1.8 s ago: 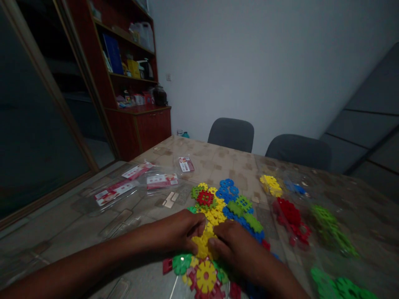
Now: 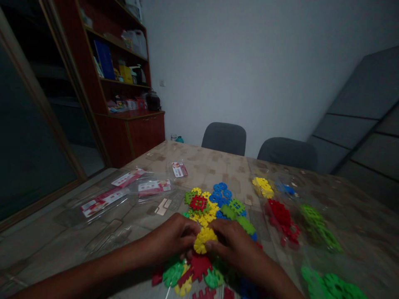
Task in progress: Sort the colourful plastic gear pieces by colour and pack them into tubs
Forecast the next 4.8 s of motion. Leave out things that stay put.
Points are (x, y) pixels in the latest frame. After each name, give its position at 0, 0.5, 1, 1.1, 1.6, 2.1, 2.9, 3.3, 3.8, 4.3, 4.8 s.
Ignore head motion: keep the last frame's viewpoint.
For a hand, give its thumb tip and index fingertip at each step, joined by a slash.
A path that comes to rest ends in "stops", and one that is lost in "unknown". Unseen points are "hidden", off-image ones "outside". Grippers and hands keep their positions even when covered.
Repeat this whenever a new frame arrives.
bunch of yellow gear pieces: (204, 241) (260, 186) (266, 182) (265, 181) (261, 185) (261, 185) (261, 185) (261, 185) (261, 185) hidden hidden
pile of mixed colourful gear pieces: (209, 238) (209, 238) (209, 238) (209, 238) (207, 239) (197, 238) (195, 242) (200, 240) (197, 249) (203, 255) (202, 253)
left hand: (197, 245)/(200, 252) (189, 212)/(194, 211) (187, 212)/(191, 212) (187, 211)/(191, 211) (188, 224)/(199, 203) (190, 223)/(198, 203) (191, 220)/(195, 203) (200, 212)/(201, 193) (202, 220)/(206, 215) (188, 231)/(194, 220) (183, 275)/(202, 238)
right hand: (207, 244)/(208, 245) (261, 190)/(264, 195) (268, 181)/(270, 178) (266, 180)/(268, 176) (243, 235)/(239, 214) (214, 239)/(212, 207) (217, 245)/(207, 225) (217, 197)/(217, 188) (218, 250)/(213, 226) (237, 258)/(236, 235) (221, 262)/(213, 246)

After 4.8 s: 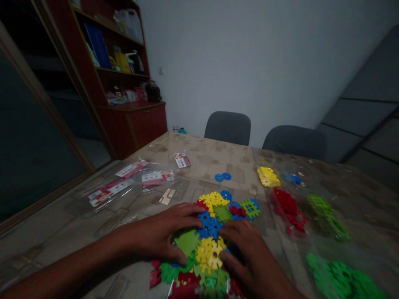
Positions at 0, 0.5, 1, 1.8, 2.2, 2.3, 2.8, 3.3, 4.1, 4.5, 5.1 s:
stack of light green square pieces: (223, 213) (223, 213) (223, 213) (223, 213) (223, 213) (223, 213) (229, 212) (227, 216) (195, 233) (195, 236) (214, 227)
pile of mixed colourful gear pieces: (206, 242) (207, 241) (204, 240) (206, 242) (206, 243) (206, 242) (207, 240) (208, 241) (209, 233) stops
left hand: (188, 261)/(206, 226) (189, 239)/(203, 209) (186, 221)/(199, 213) (185, 253)/(204, 224) (183, 269)/(205, 225) (182, 273)/(206, 228) (189, 246)/(203, 211) (192, 237)/(204, 213) (179, 237)/(197, 215) (177, 218)/(189, 204) (192, 244)/(196, 249)
right hand: (226, 249)/(218, 234) (231, 232)/(222, 233) (222, 249)/(218, 254) (221, 252)/(218, 253) (226, 245)/(220, 234) (226, 246)/(220, 236) (232, 221)/(230, 215) (234, 215)/(230, 219) (203, 249)/(202, 219) (199, 258)/(200, 231) (220, 240)/(221, 222)

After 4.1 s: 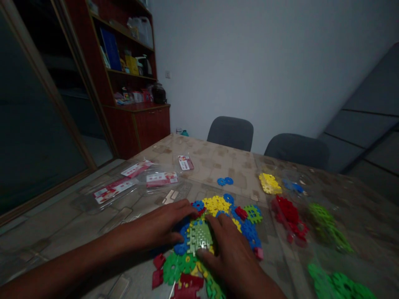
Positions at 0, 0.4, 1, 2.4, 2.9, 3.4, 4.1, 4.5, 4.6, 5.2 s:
stack of light green square pieces: (201, 235) (202, 237) (220, 230) (339, 218) (343, 229) hidden hidden hidden hidden hidden
light green lattice piece: hidden hidden hidden hidden hidden (227, 271) (339, 222) (339, 229) (339, 232) (342, 237)
left hand: (182, 239)/(201, 218) (181, 220)/(193, 207) (195, 246)/(200, 251) unknown
right hand: (205, 252)/(204, 222) (201, 261)/(203, 234) (222, 244)/(223, 226) (343, 219)/(338, 219) (342, 230)/(335, 228) (324, 232)/(313, 227) (343, 219)/(332, 214) (339, 221)/(336, 221) (338, 224)/(332, 227) (336, 227)/(324, 233)

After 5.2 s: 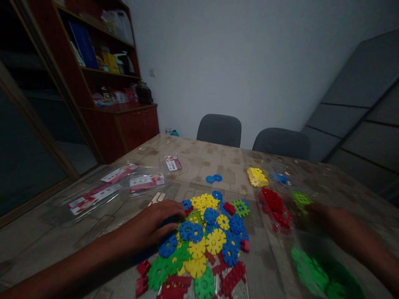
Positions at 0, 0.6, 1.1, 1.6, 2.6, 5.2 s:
bunch of yellow gear pieces: (216, 241) (213, 242) (213, 237) (217, 243) (215, 252) hidden
left hand: (178, 225)/(187, 221) (171, 277)/(192, 248) (181, 256)/(179, 256) (189, 256)/(198, 257) (194, 215)/(193, 223) (188, 249)/(197, 250)
right hand: (314, 212)/(305, 219) (219, 254)/(214, 241) (217, 245)/(215, 247) (219, 241)/(224, 252) (221, 245)/(227, 259) unknown

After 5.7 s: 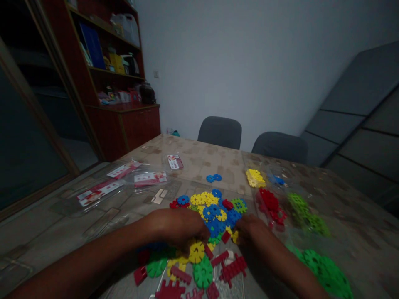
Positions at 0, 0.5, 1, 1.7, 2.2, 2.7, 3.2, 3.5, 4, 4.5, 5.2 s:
bunch of yellow gear pieces: (236, 237) (231, 232) (232, 229) (231, 231) (231, 230) (233, 231) (223, 221) (232, 210) (253, 176) stops
left hand: (188, 253)/(202, 253) (188, 253)/(203, 252) (198, 236)/(209, 229) (200, 225)/(211, 221) (200, 232)/(205, 232) (199, 224)/(203, 222) (211, 228)/(213, 222) (214, 215)/(216, 207) (204, 203)/(207, 199) (196, 210)/(201, 209) (164, 264)/(190, 236)
right hand: (242, 236)/(237, 242) (236, 237)/(229, 234) (237, 235)/(235, 229) (234, 240)/(234, 232) (233, 238)/(232, 228) (233, 243)/(230, 226) (220, 229)/(221, 219) (233, 212)/(232, 207) (262, 169)/(264, 166) (214, 269)/(202, 262) (209, 278)/(202, 251)

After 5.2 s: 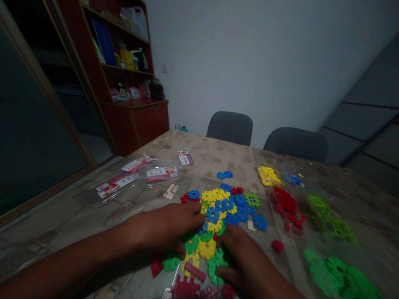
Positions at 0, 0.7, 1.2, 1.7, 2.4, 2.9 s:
green round gear piece: (217, 269) (217, 268) (215, 269) (215, 270) (217, 258) (219, 240)
green round gear piece: (191, 244) (188, 243) (180, 254) (173, 260) (176, 265) (207, 227)
left hand: (178, 258)/(203, 233) (183, 242)/(191, 240) (172, 252)/(187, 254) (161, 252)/(178, 257) (176, 245)/(184, 254) (202, 236)/(206, 232)
right hand: (222, 276)/(214, 247) (228, 284)/(217, 250) (223, 284)/(212, 255) (224, 285)/(220, 266) (227, 269)/(226, 264) (225, 248)/(227, 247)

